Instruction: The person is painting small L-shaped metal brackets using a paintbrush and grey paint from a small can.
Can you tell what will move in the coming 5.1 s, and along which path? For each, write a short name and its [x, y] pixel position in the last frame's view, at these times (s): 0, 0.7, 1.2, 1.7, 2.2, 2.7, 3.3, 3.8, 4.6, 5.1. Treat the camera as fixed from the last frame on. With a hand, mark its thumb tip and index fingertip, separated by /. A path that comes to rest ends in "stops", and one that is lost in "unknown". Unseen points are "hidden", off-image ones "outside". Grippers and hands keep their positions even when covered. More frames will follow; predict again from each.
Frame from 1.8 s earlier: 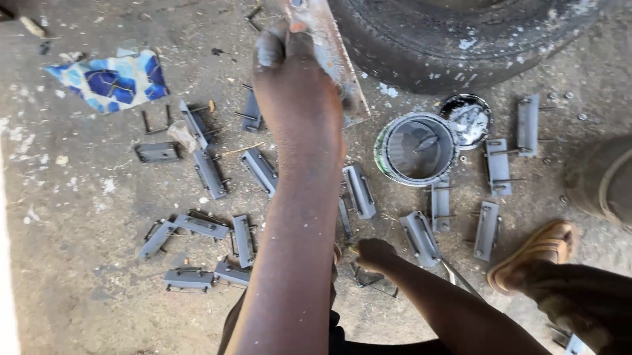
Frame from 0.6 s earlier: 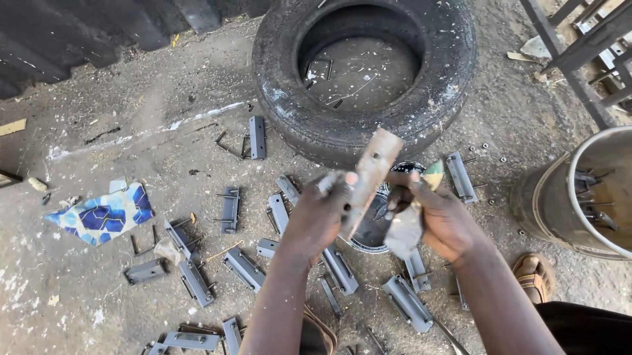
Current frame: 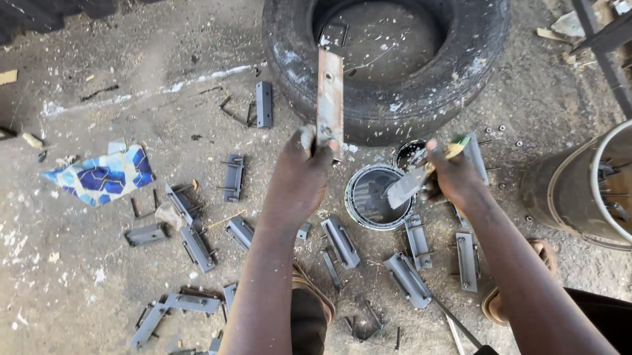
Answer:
L-shaped metal bracket with holes: [330, 104] [306, 103] [320, 109] [356, 123] [381, 153] [395, 158] [395, 153] [402, 152] [395, 142] [387, 133]
paintbrush with green-tipped yellow handle: [427, 173] [370, 190] [387, 194] [415, 182] [464, 164] [493, 124] [479, 173] [547, 99] [472, 150] [450, 157]
left hand: [333, 143]/[335, 141] [293, 124]/[302, 129] [292, 131]/[306, 139] [313, 149]/[330, 156] [345, 171]/[360, 174] [358, 172]/[356, 178] [353, 168]/[359, 170] [357, 164]/[356, 179] [359, 167]/[368, 168] [356, 168]/[359, 163]
right hand: [427, 143]/[425, 167] [366, 197]/[371, 191] [383, 204]/[395, 206] [420, 179]/[415, 180] [467, 168]/[456, 150] [475, 141]/[474, 123] [472, 157]/[461, 155] [523, 101]/[526, 87] [457, 157]/[457, 128] [446, 170]/[431, 156]

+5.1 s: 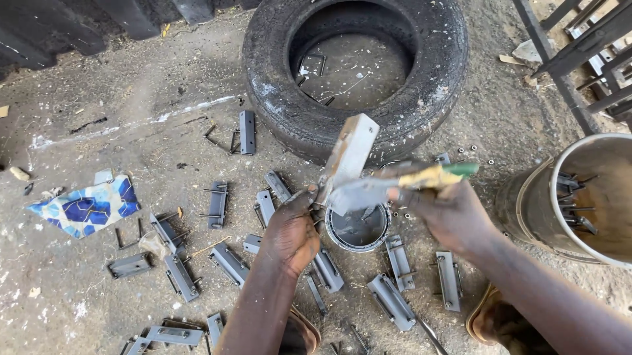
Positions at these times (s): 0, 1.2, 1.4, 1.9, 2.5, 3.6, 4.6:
L-shaped metal bracket with holes: [347, 161] [346, 157] [353, 178] [360, 157] [371, 160] [367, 152] [365, 151]
paintbrush with green-tipped yellow handle: [400, 183] [408, 185] [426, 156] [394, 174] [469, 116] [392, 181] [414, 160]
left hand: [318, 194]/[322, 189] [321, 189]/[329, 187] [325, 196]/[328, 201] [331, 191]/[338, 196] [335, 188]/[342, 191] [341, 180]/[354, 184] [333, 175]/[345, 189]
right hand: [396, 196]/[383, 182] [402, 201]/[387, 181] [419, 163]/[408, 150] [388, 182]/[377, 168] [458, 124]/[449, 110] [399, 182]/[380, 177] [409, 166]/[397, 148]

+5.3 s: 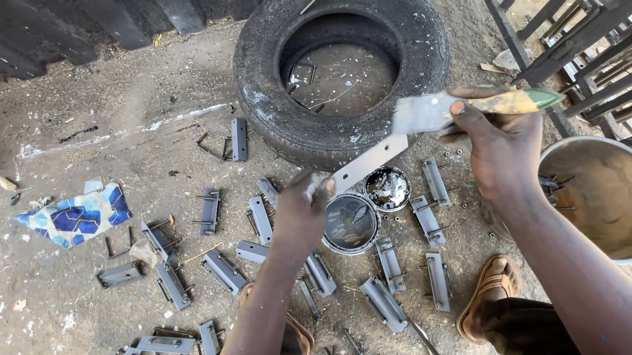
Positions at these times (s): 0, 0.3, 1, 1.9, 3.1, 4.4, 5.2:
L-shaped metal bracket with holes: [363, 166] [360, 169] [348, 158] [354, 157] [352, 187] [296, 151] [261, 155]
paintbrush with green-tipped yellow handle: [472, 106] [430, 126] [417, 136] [457, 108] [366, 197] [390, 177] [348, 217]
left hand: [324, 196]/[314, 174] [326, 191]/[329, 193] [311, 176]/[320, 178] [318, 187]/[317, 189] [346, 206]/[344, 198] [281, 186]/[287, 194] [248, 178]/[251, 181]
right hand: [452, 105]/[451, 94] [430, 126]/[420, 124] [407, 138]/[402, 124] [444, 113]/[443, 96] [379, 198]/[370, 191] [367, 179]/[381, 175] [343, 227]/[352, 219]

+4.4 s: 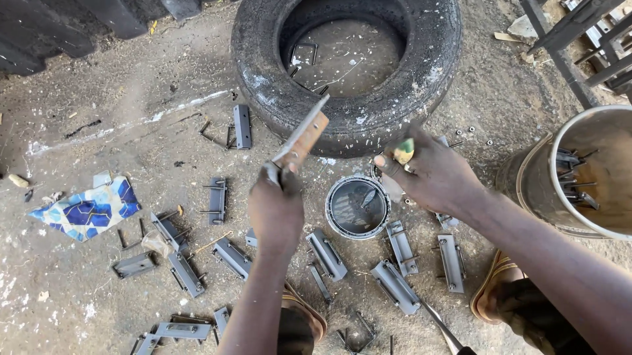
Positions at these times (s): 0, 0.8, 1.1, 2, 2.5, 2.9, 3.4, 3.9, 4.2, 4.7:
L-shaped metal bracket with holes: [300, 136] [264, 142] [276, 138] [334, 145] [373, 150] [368, 151] [356, 159] [329, 171] [338, 165] [345, 177]
paintbrush with green-tipped yellow handle: [400, 160] [357, 203] [354, 201] [426, 131] [421, 138] [414, 135] [429, 133] [370, 159] [415, 132] [371, 160]
left hand: [286, 174]/[293, 182] [251, 167]/[255, 170] [257, 165]/[266, 167] [302, 172]/[316, 179] [356, 168]/[359, 185] [347, 162]/[356, 171] [323, 177]/[328, 182] [308, 184]/[314, 193] [307, 185]/[311, 194] [310, 188]/[325, 196]
right hand: [376, 162]/[391, 158] [352, 212]/[361, 204] [346, 208]/[354, 202] [424, 133]/[426, 129] [417, 139]/[412, 138] [410, 136]/[403, 131] [426, 138]/[415, 133] [376, 180]/[362, 163] [414, 142]/[408, 132] [381, 163]/[372, 148]

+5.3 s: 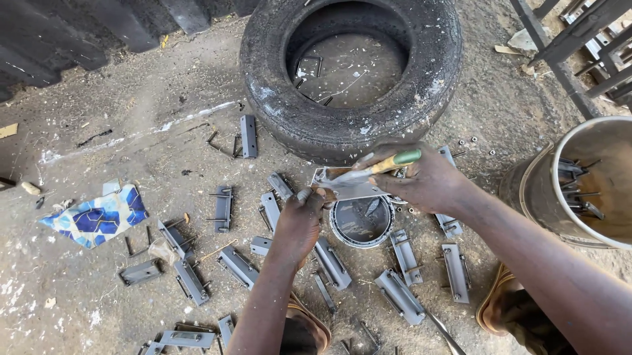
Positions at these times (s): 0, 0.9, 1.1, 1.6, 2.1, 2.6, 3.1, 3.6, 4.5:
L-shaped metal bracket with holes: [350, 185] [348, 178] [352, 184] [348, 183] [337, 158] [334, 149] [346, 157] [346, 150] [355, 154]
paintbrush with green-tipped yellow handle: [369, 171] [379, 148] [367, 156] [362, 162] [409, 123] [423, 122] [433, 116] [437, 128] [430, 118]
left hand: [323, 196]/[332, 208] [317, 190]/[328, 201] [319, 192]/[334, 201] [321, 192]/[334, 199] [311, 181]/[319, 186] [307, 179]/[312, 186] [314, 178]/[319, 190] [313, 177]/[315, 187] [325, 176]/[326, 188]
right hand: [383, 178]/[369, 170] [374, 170]/[370, 154] [367, 172]/[361, 161] [368, 158]/[363, 144] [408, 140]/[405, 128] [422, 133]/[405, 116] [425, 127]/[417, 112] [419, 141]/[417, 130] [425, 138]/[419, 126]

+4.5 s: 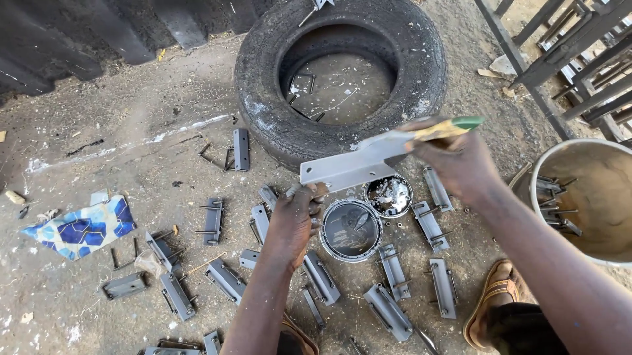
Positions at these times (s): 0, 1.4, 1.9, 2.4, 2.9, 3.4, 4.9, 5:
L-shaped metal bracket with holes: [346, 170] [339, 169] [338, 160] [341, 175] [310, 166] [333, 192] [348, 228] [348, 229]
paintbrush with green-tipped yellow handle: [417, 137] [392, 146] [406, 142] [384, 161] [416, 145] [347, 211] [353, 212] [353, 216]
left hand: [317, 190]/[317, 202] [307, 181]/[319, 194] [306, 179]/[316, 189] [318, 187]/[328, 194] [288, 183]/[299, 190] [322, 205]/[333, 216] [335, 223]/[332, 221] [337, 228]/[334, 225]
right hand: [412, 156]/[407, 145] [379, 164]/[378, 147] [399, 149]/[393, 137] [377, 178]/[363, 163] [414, 167]/[408, 162] [349, 216]/[344, 210] [356, 219]/[354, 213] [356, 222]/[352, 214]

